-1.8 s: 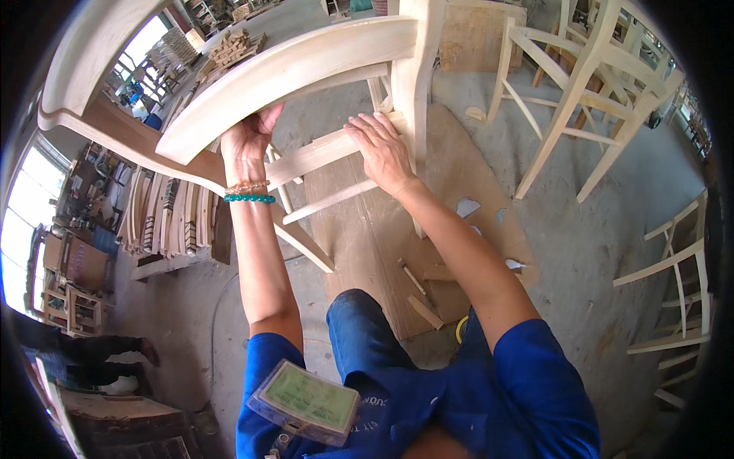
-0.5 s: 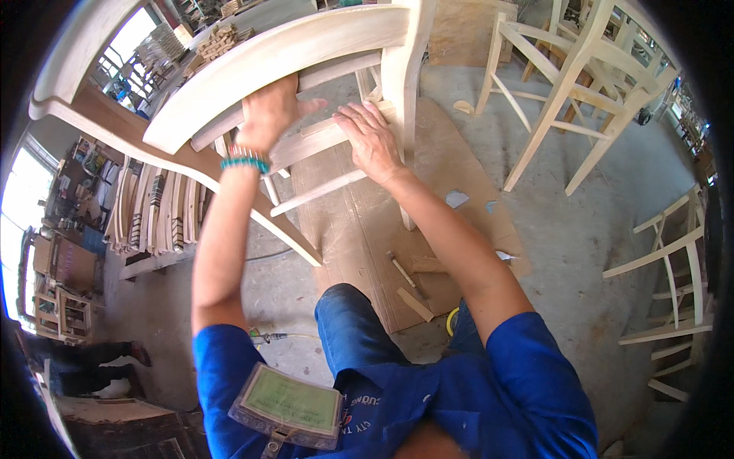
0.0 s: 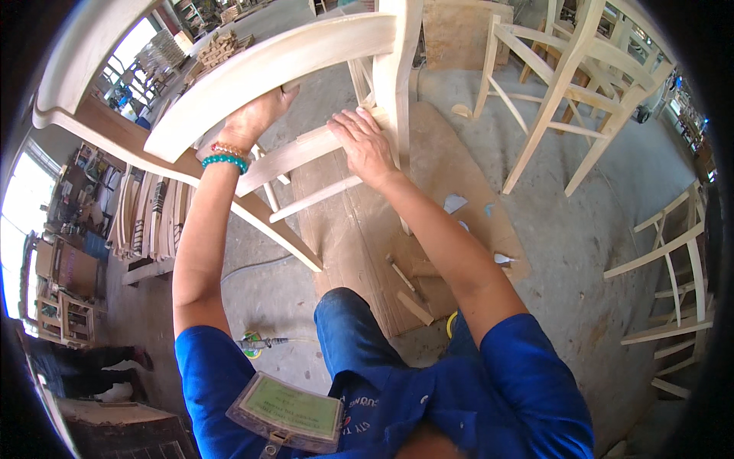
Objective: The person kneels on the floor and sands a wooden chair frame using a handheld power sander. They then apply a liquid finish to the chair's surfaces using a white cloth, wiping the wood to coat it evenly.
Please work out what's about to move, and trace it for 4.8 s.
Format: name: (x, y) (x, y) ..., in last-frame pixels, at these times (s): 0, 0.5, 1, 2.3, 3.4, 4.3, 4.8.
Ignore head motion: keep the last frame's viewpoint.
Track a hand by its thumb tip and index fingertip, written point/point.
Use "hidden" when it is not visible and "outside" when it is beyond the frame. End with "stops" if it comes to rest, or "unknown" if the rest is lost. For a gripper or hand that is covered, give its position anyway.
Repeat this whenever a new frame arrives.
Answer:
curved brownish wooden slat: (270, 92) (288, 92) (282, 99) (309, 119) (283, 136) (270, 125) (277, 118)
left hand: (298, 87)/(281, 69) (303, 96)/(298, 73) (310, 88)/(299, 66) (340, 143)/(309, 105) (303, 104)/(283, 113) (285, 151)/(247, 117) (286, 146)/(252, 115)
right hand: (347, 139)/(332, 123) (349, 139)/(334, 122) (347, 134)/(328, 119) (361, 148)/(343, 135) (441, 266)/(434, 254) (433, 358)/(418, 346) (424, 393)/(409, 381)

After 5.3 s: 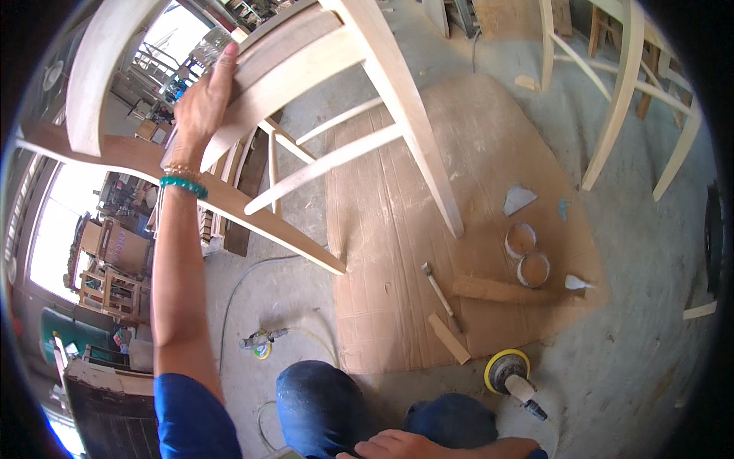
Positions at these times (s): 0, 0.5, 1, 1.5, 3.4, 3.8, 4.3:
curved brownish wooden slat: (255, 63) (246, 75) (248, 73) (240, 110) (227, 48) (230, 62) (238, 79)
left hand: (234, 52)/(216, 77) (270, 70)/(248, 63) (272, 66)/(253, 64) (266, 145)/(219, 104) (214, 108)/(196, 104) (213, 132)/(200, 125) (208, 174)/(167, 168)
right hand: outside (436, 224)/(442, 159) (372, 120)/(408, 90) (418, 111)/(431, 95) (312, 24)/outside (319, 38)/(284, 6) (282, 106)/(263, 81)

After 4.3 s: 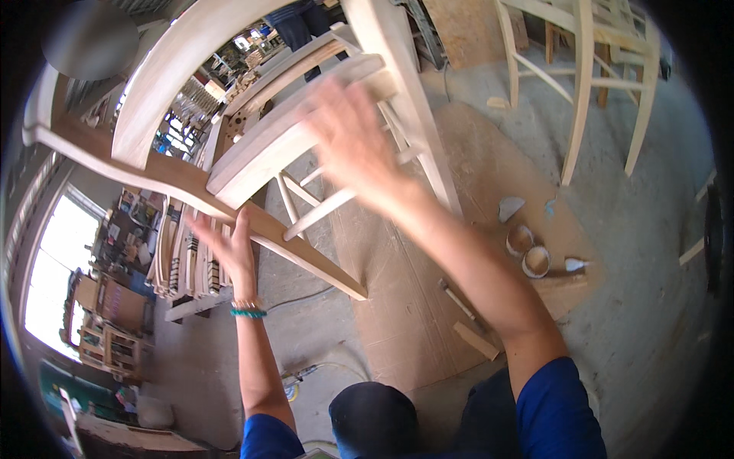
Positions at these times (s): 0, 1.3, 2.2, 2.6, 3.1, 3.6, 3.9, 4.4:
curved brownish wooden slat: (287, 117) (303, 93) (275, 97) (231, 101) (299, 112) (307, 129) (306, 141) (309, 148)
left hand: (249, 209)/(203, 204) (337, 114)/(310, 96) (322, 126)/(283, 101) (290, 84)/(275, 91) (327, 76)/(312, 105) (358, 130)/(323, 103) (353, 140)/(316, 101) (358, 155)/(325, 108)
right hand: (327, 143)/(311, 120) (348, 335)/(349, 332) (336, 321)/(340, 318) (337, 325)/(340, 322) (368, 291)/(364, 286) (319, 79)/(339, 88) (322, 89)/(346, 98) (326, 101)/(352, 103)

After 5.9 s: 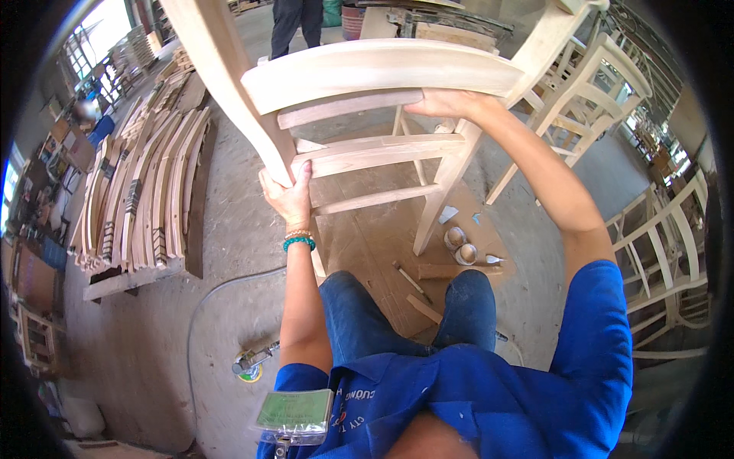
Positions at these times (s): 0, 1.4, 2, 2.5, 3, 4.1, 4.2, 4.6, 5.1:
curved brownish wooden slat: (373, 101) (335, 31) hidden hidden hidden hidden hidden hidden hidden
thin pale wood strip: (384, 140) (384, 140) (384, 140) (384, 140) (384, 140) (399, 138) (401, 137) (407, 139) (385, 140)
left hand: (304, 160)/(279, 166) (291, 164)/(278, 167) (272, 165)/(257, 163) (281, 165)/(266, 160) (331, 165)/(311, 152) (415, 144)/(405, 137) (415, 143)/(405, 137) (417, 144)/(403, 136) (377, 154)/(374, 138)
right hand: (399, 103)/(399, 79) (318, 102)/(323, 71) (357, 134)/(355, 114) (446, 153)/(443, 132) (453, 159)/(453, 133) (463, 206)/(460, 187) (463, 193)/(461, 173) (446, 178)/(449, 152) (449, 167)/(444, 139)

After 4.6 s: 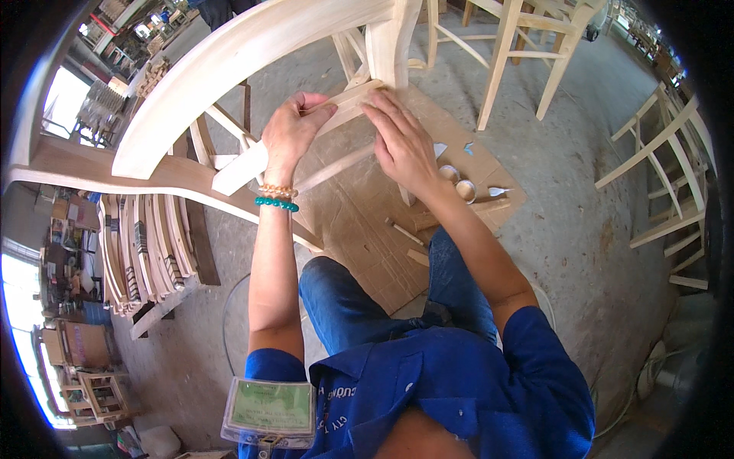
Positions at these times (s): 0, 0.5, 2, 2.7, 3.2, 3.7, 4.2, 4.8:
thin pale wood strip: (337, 101) (318, 110) (335, 103) (333, 100) (310, 95) (324, 102) (318, 111) (341, 144)
left hand: (335, 107)/(322, 103) (296, 136)/(293, 118) (333, 108)/(327, 95) (334, 105)/(332, 97) (318, 102)/(318, 94) (330, 104)/(331, 98) (327, 112)/(327, 103) (337, 137)/(347, 132)
right hand: (382, 134)/(370, 104) (388, 117)/(366, 89) (388, 116)/(368, 91) (489, 234)/(486, 220) (504, 265)/(503, 252) (479, 281)/(486, 252) (479, 283)/(482, 254) (482, 241)/(483, 227)

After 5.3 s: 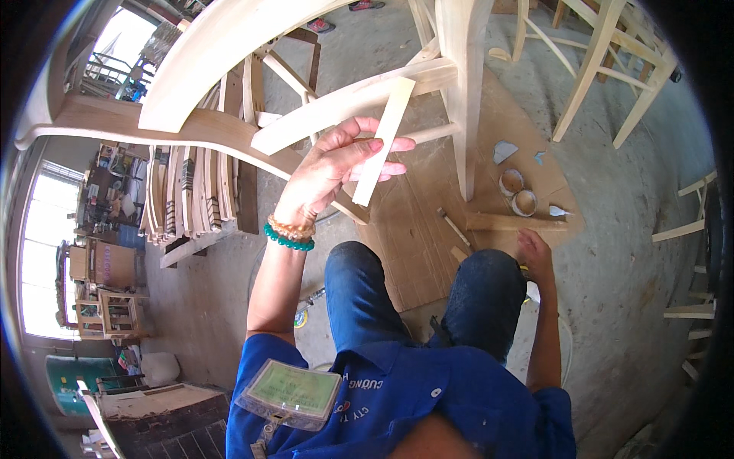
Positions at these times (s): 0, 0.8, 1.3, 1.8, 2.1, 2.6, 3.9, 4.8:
thin pale wood strip: (383, 141) (384, 111) (405, 68) (410, 75) (407, 73) (408, 74) (388, 49) (434, 158)
left hand: (378, 138)/(391, 128) (375, 123)/(378, 106) (405, 83)/(408, 61) (408, 86)/(411, 67) (409, 81)/(411, 66) (409, 82)/(408, 71) (381, 62)/(380, 53) (408, 154)/(413, 129)
right hand: (522, 241)/(522, 228) (525, 271)/(529, 259) (518, 277)/(523, 259) (518, 280)/(523, 265) (522, 281)/(528, 267) (520, 300)/(526, 269) (518, 287)/(531, 260) (472, 167)/(459, 179)

